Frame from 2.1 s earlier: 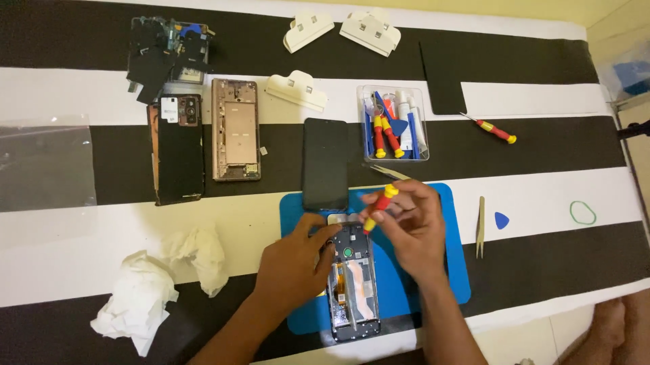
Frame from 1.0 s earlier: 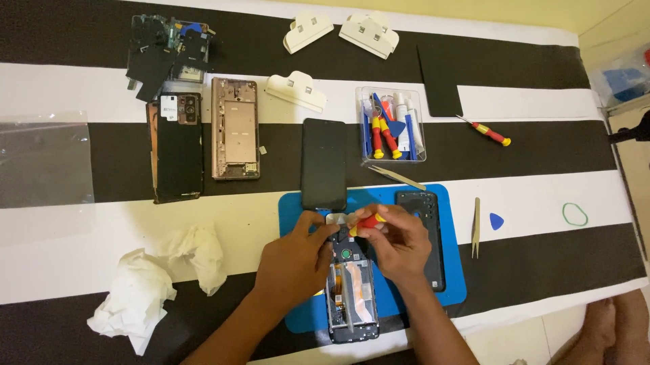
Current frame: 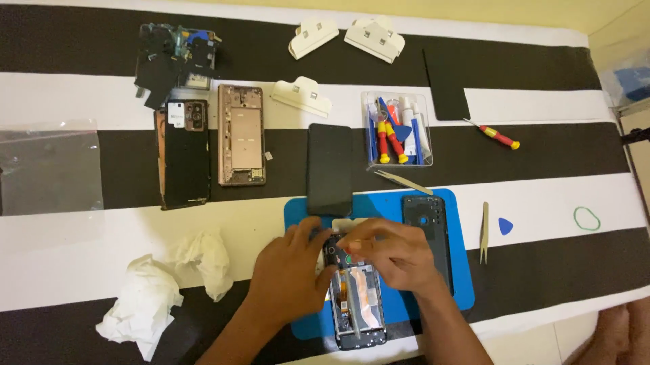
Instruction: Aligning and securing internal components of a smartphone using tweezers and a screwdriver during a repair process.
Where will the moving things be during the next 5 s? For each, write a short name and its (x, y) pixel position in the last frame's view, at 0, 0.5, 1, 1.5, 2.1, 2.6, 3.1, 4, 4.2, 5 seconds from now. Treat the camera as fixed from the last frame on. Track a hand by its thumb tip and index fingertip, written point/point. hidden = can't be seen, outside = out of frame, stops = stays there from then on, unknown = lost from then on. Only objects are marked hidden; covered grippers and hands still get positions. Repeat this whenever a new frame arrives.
red and yellow screwdriver: (347, 248) (357, 252) (362, 252) (364, 248) (363, 249) (357, 251) (360, 244) (567, 253) (552, 266) (505, 240)
left hand: (338, 269)/(329, 233) (323, 240)/(325, 223) (314, 227)/(324, 217) (313, 226)/(324, 216) (311, 225)/(323, 218) (311, 227)/(324, 218) (313, 224)/(324, 218) (320, 233)/(323, 220) (319, 232)/(323, 219) (313, 231)/(326, 225)
right hand: (359, 250)/(350, 246) (338, 256)/(343, 243) (343, 248)/(330, 249) (345, 248)/(343, 243) (354, 247)/(344, 248) (350, 249)/(333, 254) (349, 247)/(338, 248) (567, 233)/(599, 231) (550, 255)/(580, 258) (507, 250)/(517, 254)

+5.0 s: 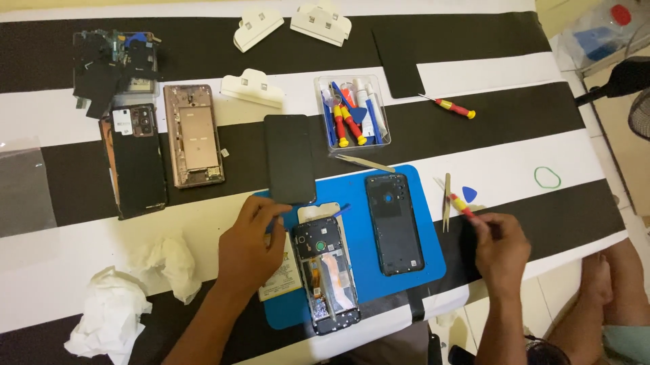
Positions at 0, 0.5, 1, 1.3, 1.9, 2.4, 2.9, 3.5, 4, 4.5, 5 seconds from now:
red and yellow screwdriver: (460, 205) (483, 198) stops
metal tweezers: (446, 203) (446, 203) (458, 209) (470, 256) (467, 272) (464, 254) (484, 274) (469, 286) (476, 267) (468, 286) (472, 250)
right hand: (473, 216)/(483, 218) (472, 211)/(479, 210) (452, 211)/(458, 215) (460, 263)/(485, 242) (447, 271)/(458, 267) (439, 246)/(440, 248) (460, 270)/(463, 264) (448, 283)/(442, 281) (455, 265)/(449, 264) (449, 283)/(445, 282) (454, 248)/(451, 245)

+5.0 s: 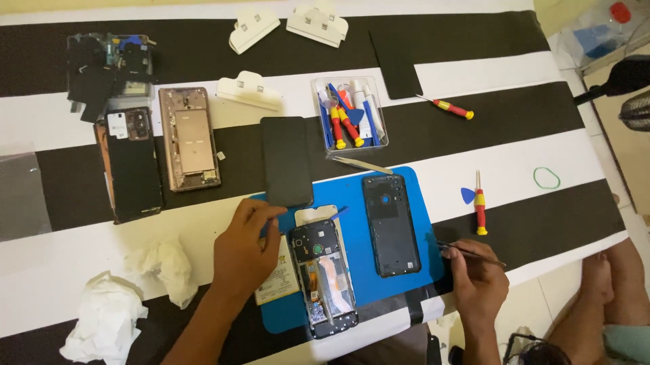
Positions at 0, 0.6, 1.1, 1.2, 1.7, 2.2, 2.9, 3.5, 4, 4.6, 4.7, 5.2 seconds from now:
metal tweezers: (470, 253) (464, 252) (463, 252) (463, 252) (455, 241) (436, 222) (465, 284) (457, 296) (450, 259) (437, 278) (433, 266) (477, 216)
dark phone back cover: (391, 225) (391, 225) (391, 225) (391, 225) (391, 225) (391, 225) (391, 225) (391, 225) (391, 225) (392, 228) (390, 219) (390, 203)
small crumpled white tissue: (166, 270) (166, 270) (166, 270) (166, 270) (166, 270) (166, 270) (166, 270) (166, 270) (166, 270) (166, 270) (163, 274) (157, 286)
left hand: (277, 224)/(282, 211) (277, 224)/(282, 212) (279, 225)/(283, 212) (277, 224)/(283, 211) (279, 224)/(282, 210) (270, 223)/(283, 215) (277, 224)/(281, 211) (277, 224)/(282, 212) (274, 223)/(280, 212) (245, 233)/(253, 218) (200, 253)/(204, 230) (169, 297)/(152, 271)
right hand: (453, 251)/(449, 247) (444, 251)/(444, 244) (447, 252)/(447, 246) (447, 251)/(447, 247) (444, 244)/(438, 243) (435, 219)/(432, 221) (448, 283)/(446, 279) (437, 290)/(435, 287) (432, 250)/(429, 249) (419, 280)/(416, 274) (416, 270)/(412, 263) (461, 215)/(480, 196)

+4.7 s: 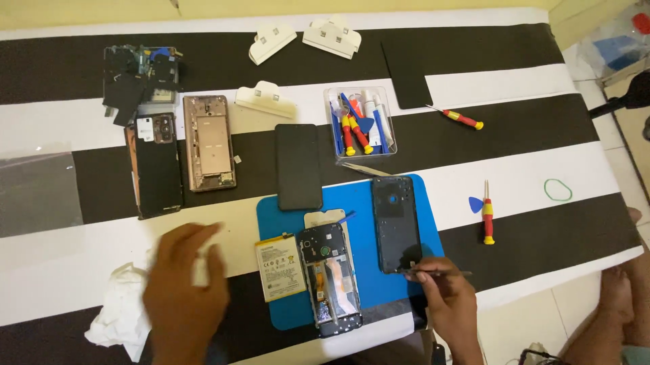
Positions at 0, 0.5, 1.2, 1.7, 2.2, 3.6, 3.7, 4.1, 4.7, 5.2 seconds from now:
metal tweezers: (437, 272) (482, 224) (444, 209) stops
dark phone back cover: (396, 224) (397, 207) stops
small crumpled white tissue: (180, 265) (173, 278) (349, 327) (393, 281) (407, 275) (418, 269) (432, 267) (363, 251) (434, 274) (276, 326)
large crumpled white tissue: (120, 310) (120, 310) (248, 342) (191, 320) stops
left hand: (214, 248)/(218, 227) (183, 290)/(169, 264) (316, 354)/(299, 319) (277, 305)/(265, 270) (278, 308)/(261, 270) (277, 309)/(263, 271) (278, 307)/(263, 270) (279, 307)/(264, 270) (279, 305)/(263, 270) (264, 336)/(253, 312)
right hand: (421, 275)/(416, 268) (466, 223)/(486, 205) (354, 335)/(361, 307) (381, 313)/(378, 282) (395, 306)/(393, 285) (409, 289)/(405, 272) (419, 289)/(417, 269) (361, 272)/(357, 258) (437, 294)/(439, 278) (307, 335)/(301, 328)

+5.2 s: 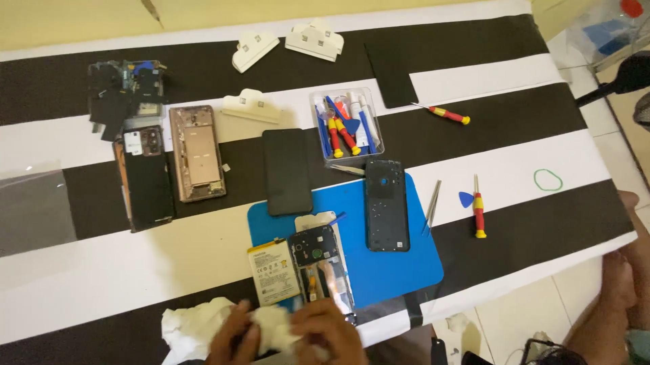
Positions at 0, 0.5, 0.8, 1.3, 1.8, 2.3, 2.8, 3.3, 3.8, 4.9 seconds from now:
small crumpled white tissue: (273, 330) (193, 289) (180, 285) (175, 292) (175, 292) (175, 292) (175, 292) (175, 292) (175, 292) hidden
large crumpled white tissue: (195, 328) (179, 311) (161, 309) (170, 307) stops
left hand: (261, 339)/(250, 317) (212, 310)/(196, 279) (244, 307)/(204, 275) (329, 320)/(322, 302) (325, 314)/(323, 288) (317, 307)/(318, 293) (316, 310)/(315, 289) (315, 313)/(317, 295) (315, 311)/(316, 297) (296, 257)/(299, 244)
right hand: (300, 337)/(294, 331) (378, 290)/(374, 278) (373, 294)/(372, 286) (370, 291)/(368, 284) (355, 297)/(361, 285) (356, 294)/(361, 286) (357, 297)/(362, 290) (360, 294)/(363, 292) (363, 292)/(363, 290) (478, 203)/(481, 203)

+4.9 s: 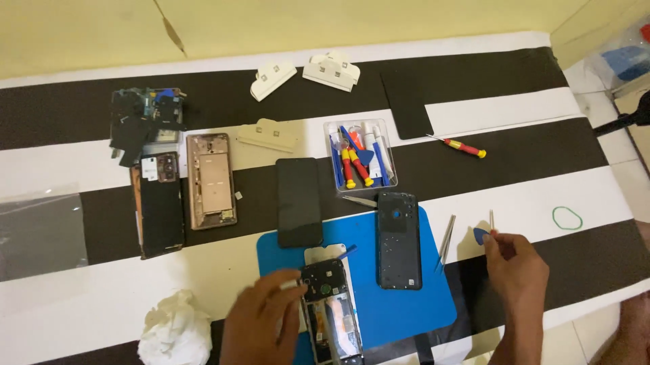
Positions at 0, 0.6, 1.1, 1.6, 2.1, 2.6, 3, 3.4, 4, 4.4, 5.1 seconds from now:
metal tweezers: (446, 242) (446, 242) (402, 253) (354, 265) (464, 211) (430, 227) (432, 227) (439, 223) (431, 236) stops
left hand: (299, 300)/(302, 285) (260, 229)/(270, 223) (262, 234)/(277, 227) (331, 274)/(338, 275) (273, 232)/(287, 222) (275, 231)/(290, 223) stops
right hand: (486, 243)/(489, 242) (481, 231)/(483, 230) (458, 250)/(444, 248) (353, 270)/(353, 263) (442, 210)/(435, 210) (406, 230)/(406, 237) (408, 230)/(410, 238) (409, 224)/(412, 235) (407, 231)/(407, 239) stops

